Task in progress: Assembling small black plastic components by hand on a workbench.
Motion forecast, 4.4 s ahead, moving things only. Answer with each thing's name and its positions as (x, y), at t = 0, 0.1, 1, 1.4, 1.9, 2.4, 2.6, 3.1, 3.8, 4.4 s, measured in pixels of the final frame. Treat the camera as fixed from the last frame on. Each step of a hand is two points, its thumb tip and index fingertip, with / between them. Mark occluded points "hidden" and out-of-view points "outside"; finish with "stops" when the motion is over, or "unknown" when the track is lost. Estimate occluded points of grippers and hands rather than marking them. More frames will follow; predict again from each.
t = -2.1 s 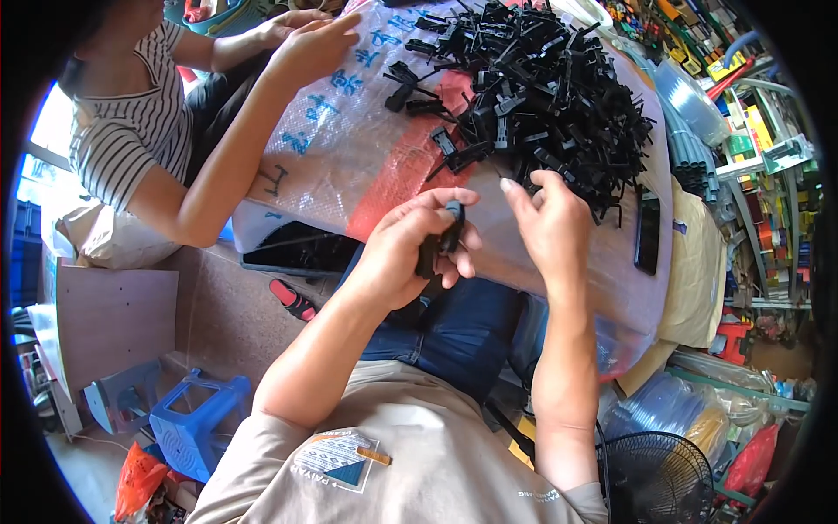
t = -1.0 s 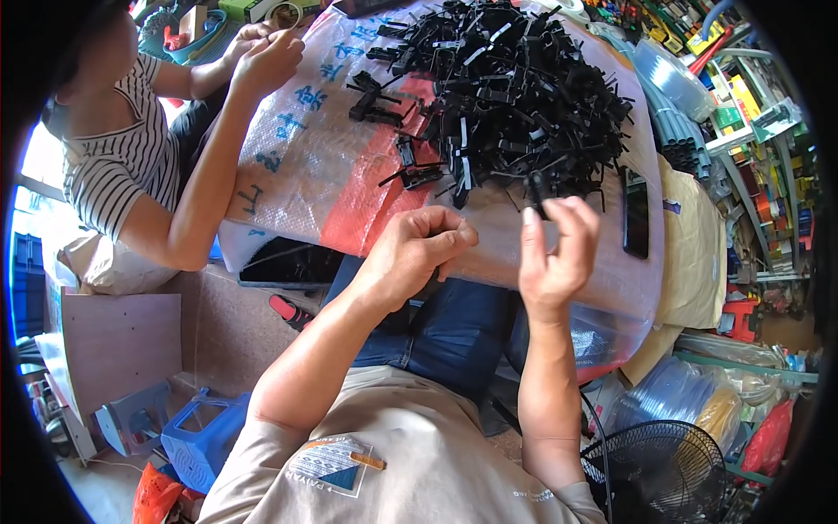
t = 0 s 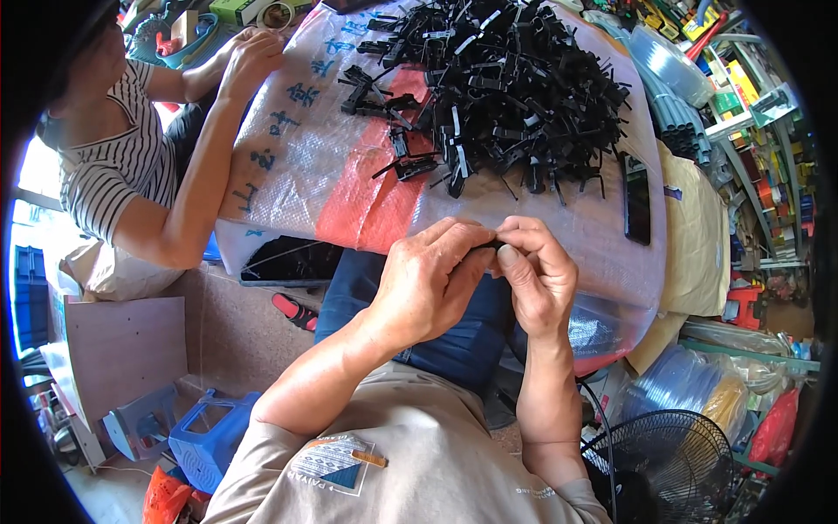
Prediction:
bunch of black plastic clips: hidden hidden hidden (433, 318) (408, 280) (383, 241) (390, 238) hidden hidden hidden
black plastic clip: (490, 246) (495, 248) (483, 246) (485, 266) (456, 264) hidden hidden hidden hidden hidden
black plastic clip: hidden hidden hidden hidden hidden (460, 181) (496, 181) (490, 236) (498, 253) (465, 270)
left hand: (485, 255)/(490, 239) (485, 258)/(486, 245) (465, 250)/(468, 243) (471, 255)/(491, 250) (462, 285)/(469, 245) (380, 183)/(398, 189) (402, 185)/(406, 190) (495, 255)/(483, 229) (488, 264)/(491, 253) (472, 288)/(474, 253)
right hand: (506, 252)/(503, 242) (504, 253)/(502, 242) (503, 260)/(497, 228) (499, 270)/(492, 262) (474, 273)/(471, 269) (457, 187)/(478, 186) (497, 194)/(506, 180) (521, 239)/(514, 218) (509, 261)/(503, 246) (486, 276)/(483, 275)

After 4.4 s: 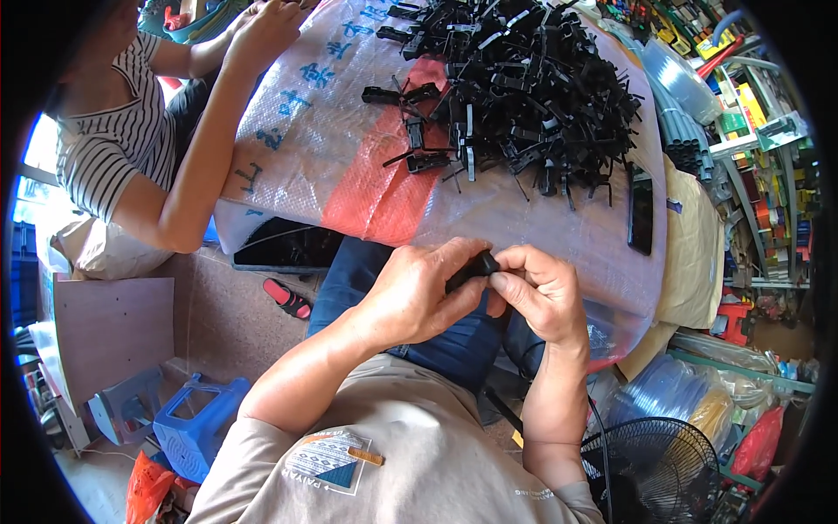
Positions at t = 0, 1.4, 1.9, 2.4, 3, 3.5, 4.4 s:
bunch of black plastic clips: hidden (433, 249) (274, 314) hidden hidden hidden hidden
black plastic clip: hidden (485, 245) (472, 280) (413, 284) (458, 273) (454, 245) (440, 243)
left hand: (482, 286)/(485, 251) (461, 262)/(469, 230) (266, 285)/(280, 287) (328, 320)/(327, 287) (447, 291)/(452, 281) (444, 241)/(456, 217) (446, 258)/(449, 228)
right hand: (495, 275)/(492, 273) (488, 255)/(496, 229) (490, 285)/(489, 270) (437, 285)/(437, 276) (469, 288)/(468, 275) (484, 295)/(489, 275) (463, 255)/(463, 244)

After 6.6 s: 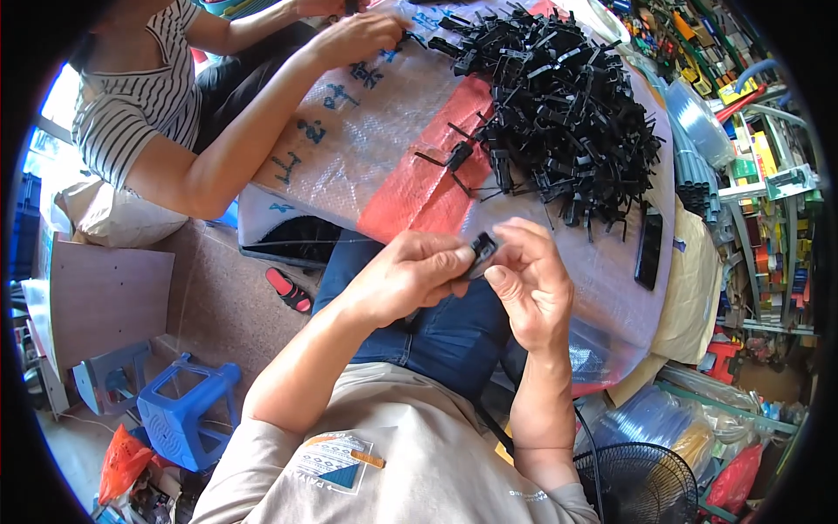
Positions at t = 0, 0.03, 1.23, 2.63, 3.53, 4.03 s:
black plastic clip: (479, 254) (479, 259) (405, 239) hidden hidden hidden
black plastic clip: (501, 169) (501, 169) (499, 155) (508, 252) (408, 232) hidden
black plastic clip: (458, 156) (458, 156) (458, 156) (458, 156) (456, 161) (485, 192)
left hand: (465, 245)/(466, 274) (469, 252)/(466, 284) (398, 194)/(412, 205) (492, 254)/(491, 246) (398, 221)/(430, 199) (402, 216)/(415, 210)
right hand: (491, 265)/(496, 250) (491, 264)/(495, 249) (498, 159)/(515, 142) (517, 266)/(513, 251) (463, 172)/(463, 155) (493, 175)/(484, 156)

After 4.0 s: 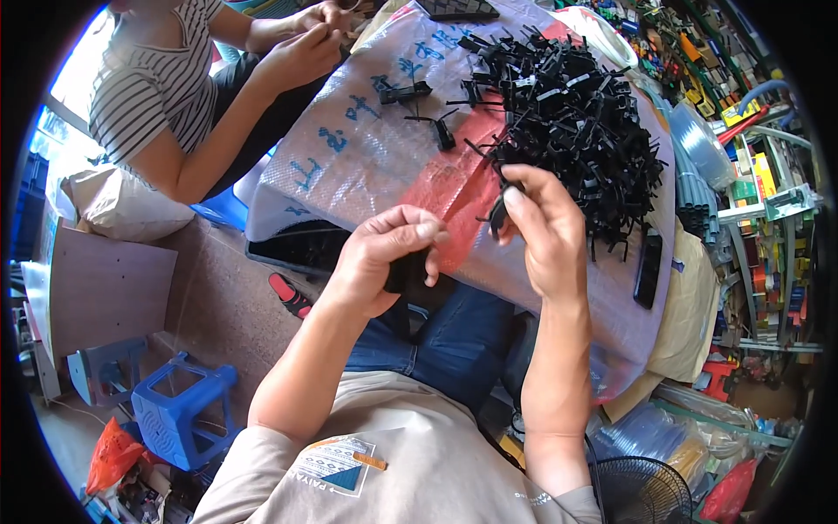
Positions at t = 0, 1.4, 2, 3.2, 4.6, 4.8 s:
black plastic clip: (501, 210) (508, 286) (452, 316) hidden hidden hidden
left hand: (424, 228)/(435, 223) (508, 293)/(504, 284) (449, 329)/(452, 302) (375, 308)/(388, 303) (517, 307)/(521, 267) (507, 308)/(515, 271)
right hand: (511, 194)/(503, 175) (526, 290)/(522, 275) (469, 327)/(463, 323) (406, 320)/(406, 307) (543, 263)/(525, 241) (539, 264)/(514, 252)

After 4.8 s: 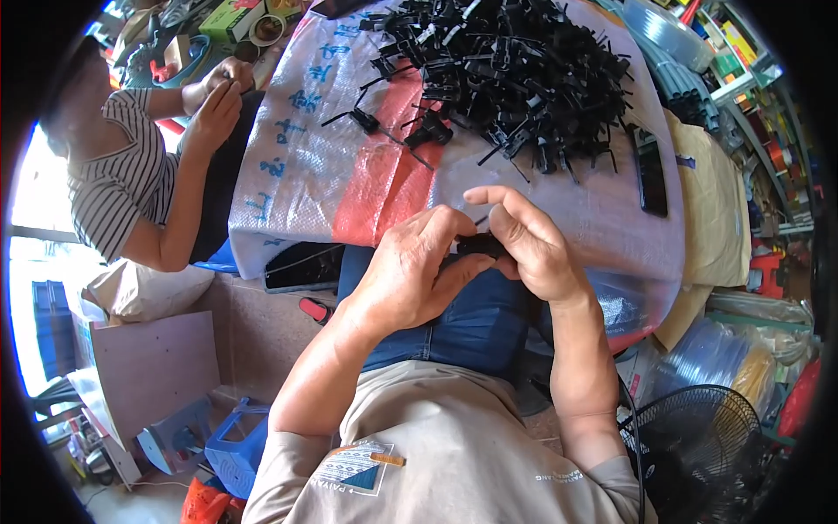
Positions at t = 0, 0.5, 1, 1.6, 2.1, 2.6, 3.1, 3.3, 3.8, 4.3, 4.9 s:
black plastic clip: (479, 245) (478, 241) (483, 255) (497, 264) (476, 241) hidden hidden hidden hidden hidden hidden
black plastic clip: hidden hidden hidden hidden hidden (477, 154) (477, 202) (479, 209) (473, 211) (470, 220) (380, 222)
left hand: (480, 266)/(472, 225) (468, 253)/(463, 246) (473, 269)/(473, 254) (492, 283)/(494, 257) (475, 259)/(477, 244) (445, 194)/(443, 173) (478, 219)/(481, 187) (481, 222)/(472, 213) (469, 224)/(463, 213) (471, 238)/(474, 210) (375, 203)/(394, 188)
right hand: (494, 209)/(470, 205) (483, 251)/(479, 235) (493, 266)/(487, 252) (505, 274)/(503, 269) (499, 243)/(496, 229) (501, 169)/(503, 168) (495, 204)/(495, 188) (500, 211)/(491, 195) (492, 212)/(488, 190) (480, 216)/(481, 208) (428, 162)/(432, 147)

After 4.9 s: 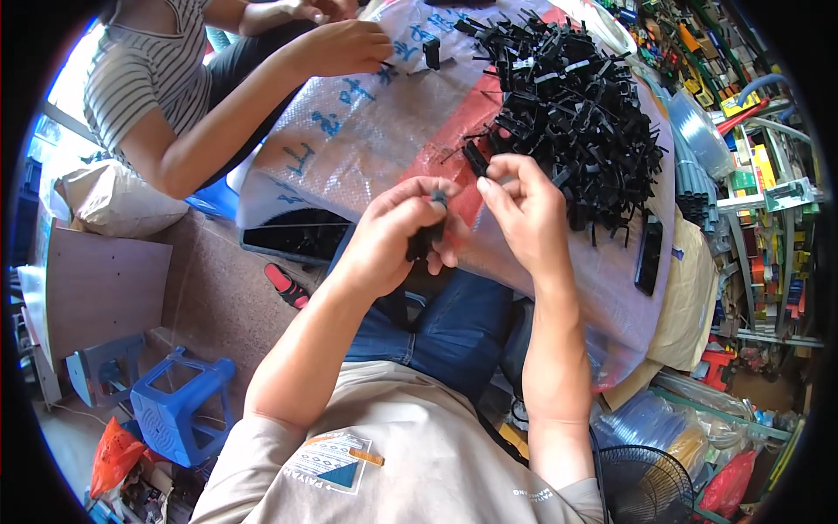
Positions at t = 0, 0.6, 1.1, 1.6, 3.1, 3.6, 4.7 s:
black plastic clip: (475, 160) (527, 236) (537, 253) (532, 264) (471, 240) (439, 242) hidden
black plastic clip: hidden hidden hidden hidden (525, 205) (524, 200) (530, 257)
left hand: (435, 204)/(453, 195) (507, 263)/(500, 206) (517, 262)/(523, 249) (516, 274)/(520, 265) (454, 186)/(490, 213) (462, 202)/(466, 205) (518, 270)/(526, 248)
right hand: (484, 182)/(491, 169) (546, 215)/(541, 223) (540, 261)/(537, 248) (531, 276)/(528, 264) (540, 196)/(553, 205) (530, 211)/(528, 198) (547, 227)/(532, 233)

